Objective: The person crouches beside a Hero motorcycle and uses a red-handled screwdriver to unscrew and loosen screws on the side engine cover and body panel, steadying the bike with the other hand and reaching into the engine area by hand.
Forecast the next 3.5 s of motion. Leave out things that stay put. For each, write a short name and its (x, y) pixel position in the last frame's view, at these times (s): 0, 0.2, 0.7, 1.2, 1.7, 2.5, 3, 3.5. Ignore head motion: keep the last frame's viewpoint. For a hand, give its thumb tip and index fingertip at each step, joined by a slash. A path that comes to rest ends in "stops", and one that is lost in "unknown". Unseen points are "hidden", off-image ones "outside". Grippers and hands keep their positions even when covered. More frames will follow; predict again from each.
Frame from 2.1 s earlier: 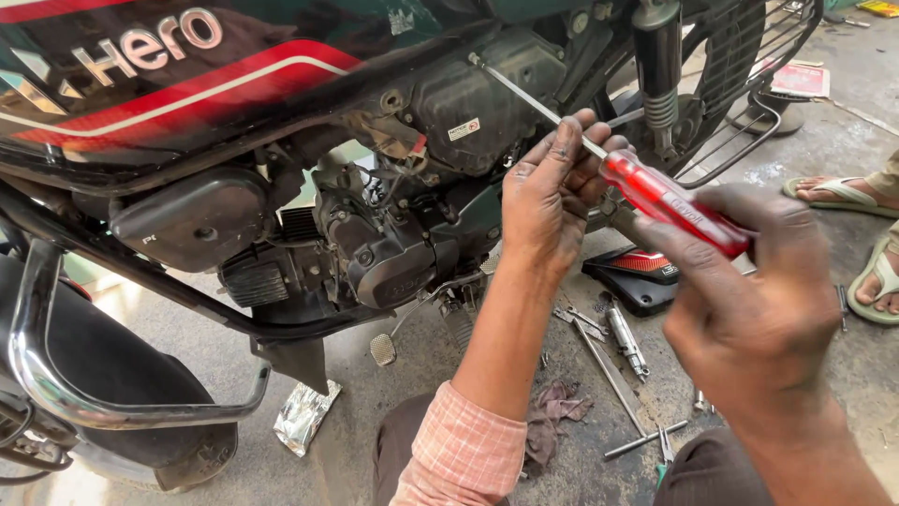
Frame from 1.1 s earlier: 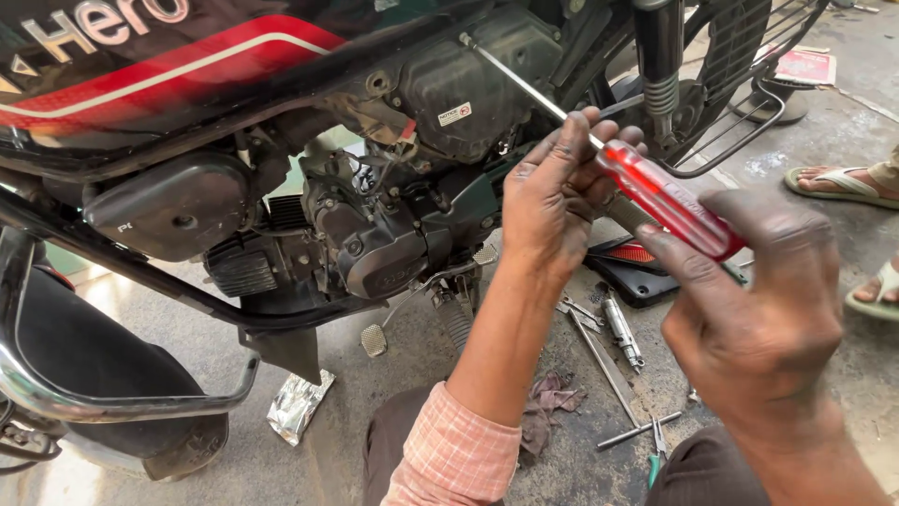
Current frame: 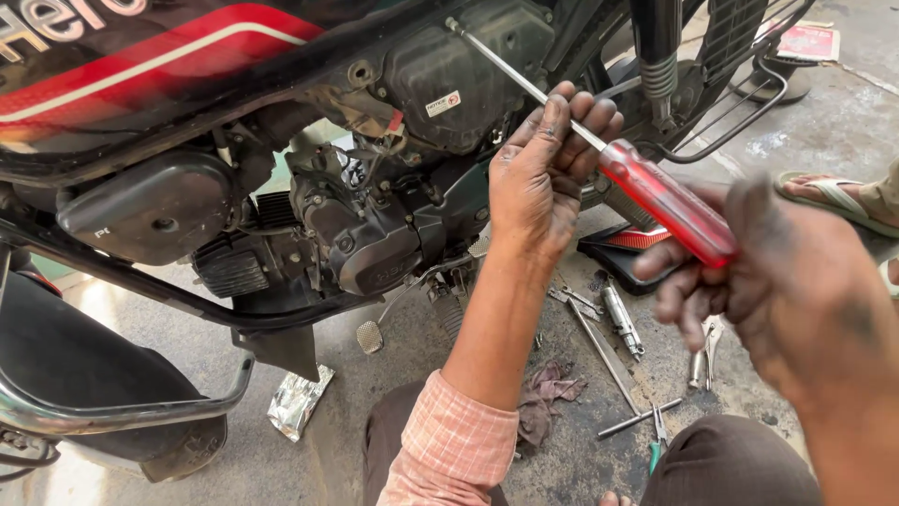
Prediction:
left hand: (548, 107)/(568, 92) (552, 105)/(573, 88) (546, 102)/(564, 83) (541, 100)/(557, 83) (539, 104)/(555, 88) (545, 104)/(571, 99) (563, 110)/(591, 87) (559, 121)/(584, 105)
right hand: (693, 246)/(716, 167) (673, 215)/(655, 179) (648, 233)/(658, 140) (626, 239)/(656, 134) (627, 222)/(646, 174) (662, 239)/(687, 179) (658, 267)/(710, 187) (677, 246)/(675, 216)

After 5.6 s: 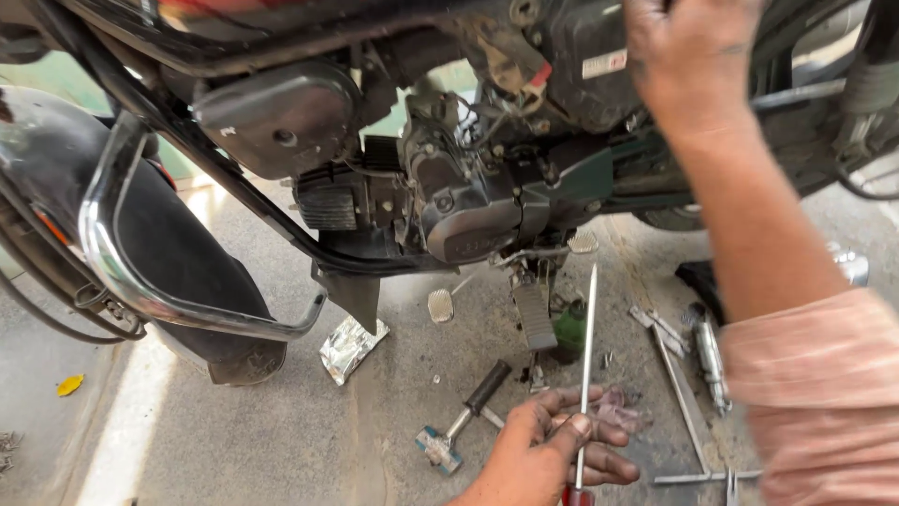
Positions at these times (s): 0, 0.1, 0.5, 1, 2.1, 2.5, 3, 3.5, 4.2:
red-handled screwdriver: (580, 471) (570, 471) (530, 461) (584, 326) (616, 245) (619, 237) (603, 232) (623, 243) (638, 240)
left hand: (580, 416)/(596, 401) (573, 419)/(592, 399) (528, 409)/(541, 389) (568, 256)/(581, 243) (598, 170)/(600, 164) (600, 162)/(601, 169) (582, 157)/(581, 165) (593, 169)/(606, 183) (605, 182)/(630, 189)

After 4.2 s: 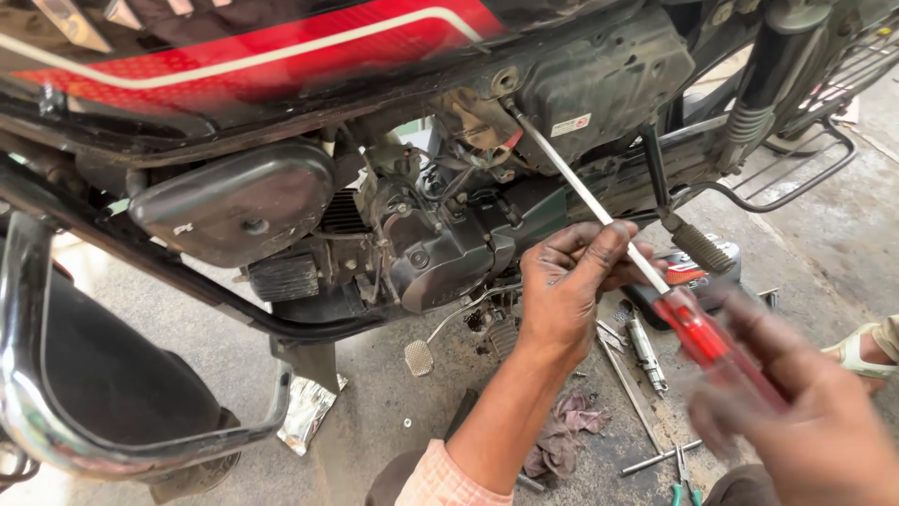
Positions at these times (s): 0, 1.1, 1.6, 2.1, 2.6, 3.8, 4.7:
left hand: (617, 232)/(635, 233) (611, 227)/(625, 217) (616, 231)/(625, 245) (615, 231)/(628, 240) (613, 227)/(629, 225) (606, 230)/(622, 208) (615, 237)/(631, 219)
right hand: (668, 372)/(715, 282) (702, 362)/(717, 299) (718, 368)/(702, 315) (694, 372)/(726, 292) (698, 357)/(715, 299) (703, 389)/(751, 343) (719, 390)/(761, 336)

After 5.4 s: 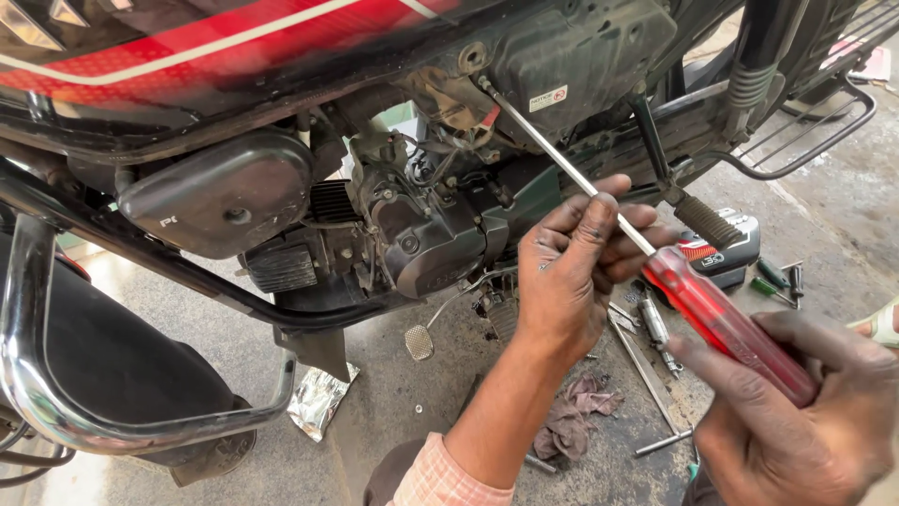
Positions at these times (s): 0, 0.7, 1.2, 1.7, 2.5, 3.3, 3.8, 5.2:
red-handled screwdriver: (652, 254) (656, 259) (651, 258) (646, 259) (647, 257) (641, 259) (639, 260) (632, 272)
small metal cover screw: (483, 82) (484, 82) (479, 81) (477, 83) (485, 85) (479, 89) (469, 87) (468, 98)
left hand: (596, 202)/(617, 182) (594, 199)/(611, 180) (596, 201)/(617, 192) (583, 197)/(604, 178) (580, 194)/(598, 171) (575, 191)/(604, 182) (568, 192)/(592, 180) (571, 188)/(615, 178)
right hand: (718, 348)/(712, 310) (727, 372)/(751, 331) (697, 372)/(734, 318) (734, 378)/(757, 324) (713, 380)/(762, 320) (721, 389)/(731, 331) (694, 388)/(744, 276) (702, 387)/(707, 365)

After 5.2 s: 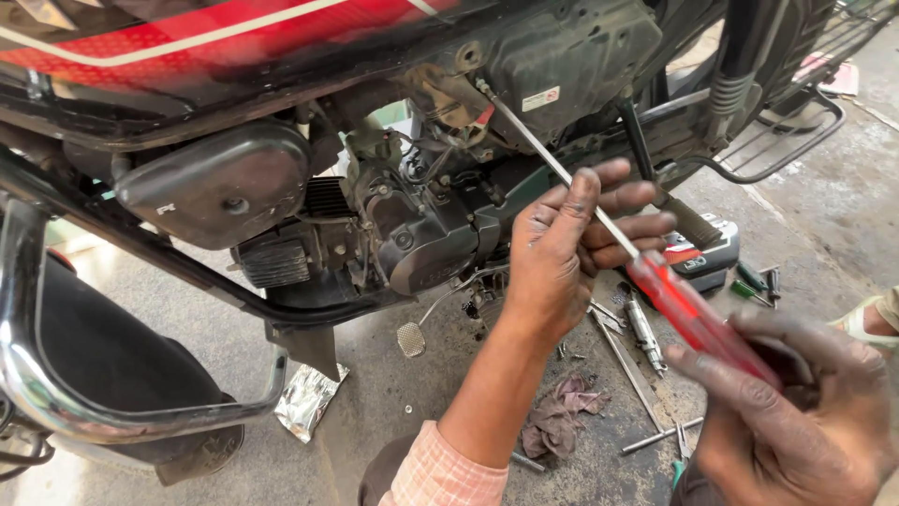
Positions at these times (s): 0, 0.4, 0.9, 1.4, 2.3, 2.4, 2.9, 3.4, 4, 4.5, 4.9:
red-handled screwdriver: (635, 256) (633, 256) (616, 267) (600, 266) (610, 274) (611, 273) (613, 273) (610, 273) (600, 341) (598, 382) (599, 383)
small metal cover screw: (482, 86) (482, 84) (496, 78) (504, 68) hidden hidden hidden hidden (497, 67) (495, 68) (545, 106)
left hand: (576, 177)/(617, 168) (565, 185)/(585, 185) (561, 197)/(569, 169) (571, 210)/(567, 178) (575, 206)/(576, 180) (575, 206)/(578, 181) (579, 210)/(578, 183) (577, 210)/(576, 180) (577, 279)/(579, 254) (576, 316)/(579, 301) (577, 318)/(581, 302)
right hand: (702, 364)/(707, 339) (682, 359)/(680, 320) (552, 103)/(534, 72) (522, 83)/(509, 68) (522, 80)/(510, 69) (518, 81)/(508, 64) (522, 75)/(510, 67) (521, 78)/(512, 63) (525, 79)/(516, 63) (515, 82)/(504, 61) (512, 87)/(501, 73)

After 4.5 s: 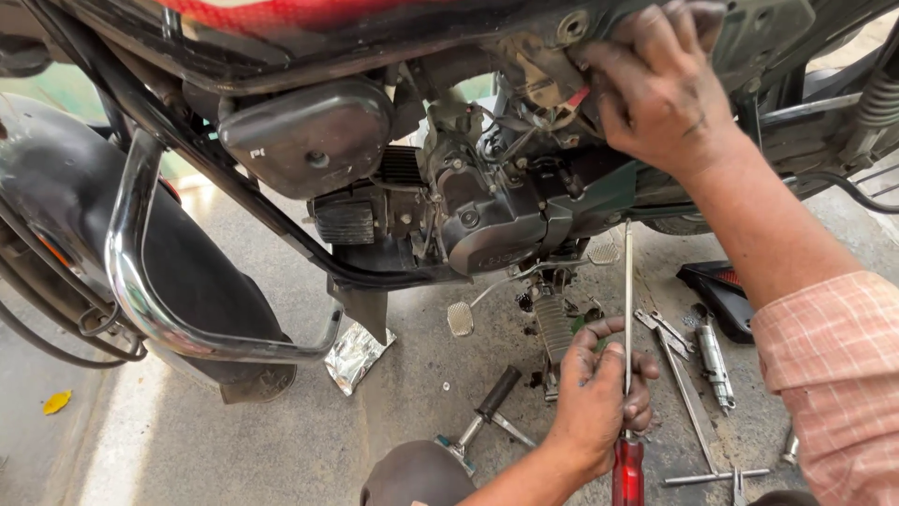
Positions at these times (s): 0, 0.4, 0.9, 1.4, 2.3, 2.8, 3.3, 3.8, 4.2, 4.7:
red-handled screwdriver: (628, 415) (629, 416) (632, 414) (622, 420) (701, 361) outside outside outside outside outside
small metal cover screw: (582, 63) (630, 111) (685, 166) (735, 215) hidden hidden hidden hidden hidden hidden
left hand: (619, 341)/(626, 325) (620, 343)/(628, 327) (624, 341)/(632, 324) (615, 350)/(625, 334) (698, 268)/(717, 273) (896, 141)/(880, 133) outside/(876, 80) outside/(895, 96) outside outside
right hand: (601, 81)/(593, 57) (597, 85)/(587, 69) (579, 80)/(587, 58) (752, 221)/(759, 221) (781, 382)/(757, 345) outside outside outside outside outside

